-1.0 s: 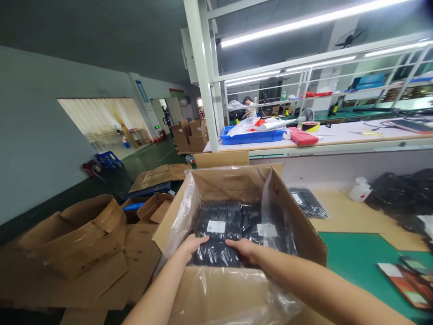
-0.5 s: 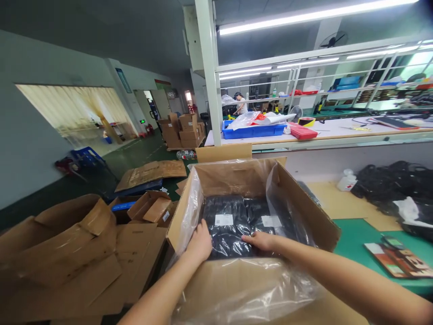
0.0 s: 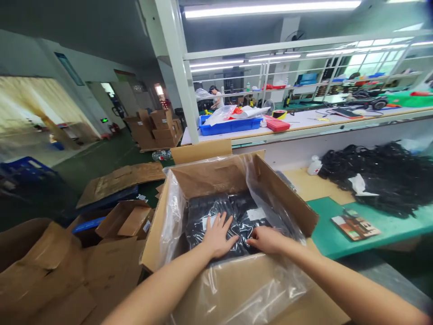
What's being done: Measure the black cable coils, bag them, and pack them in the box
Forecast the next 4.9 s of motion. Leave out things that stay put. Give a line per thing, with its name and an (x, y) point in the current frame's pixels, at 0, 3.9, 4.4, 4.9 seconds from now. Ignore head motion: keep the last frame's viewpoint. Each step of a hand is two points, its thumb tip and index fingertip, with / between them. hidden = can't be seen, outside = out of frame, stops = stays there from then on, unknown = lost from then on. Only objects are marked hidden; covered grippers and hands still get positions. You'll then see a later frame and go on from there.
clear bag of black cable coils with white label: (286, 181) (286, 181) (293, 194) (318, 217)
right hand: (248, 241)/(254, 243) (312, 196)/(311, 198) (307, 195)/(305, 196) (335, 248)/(332, 250)

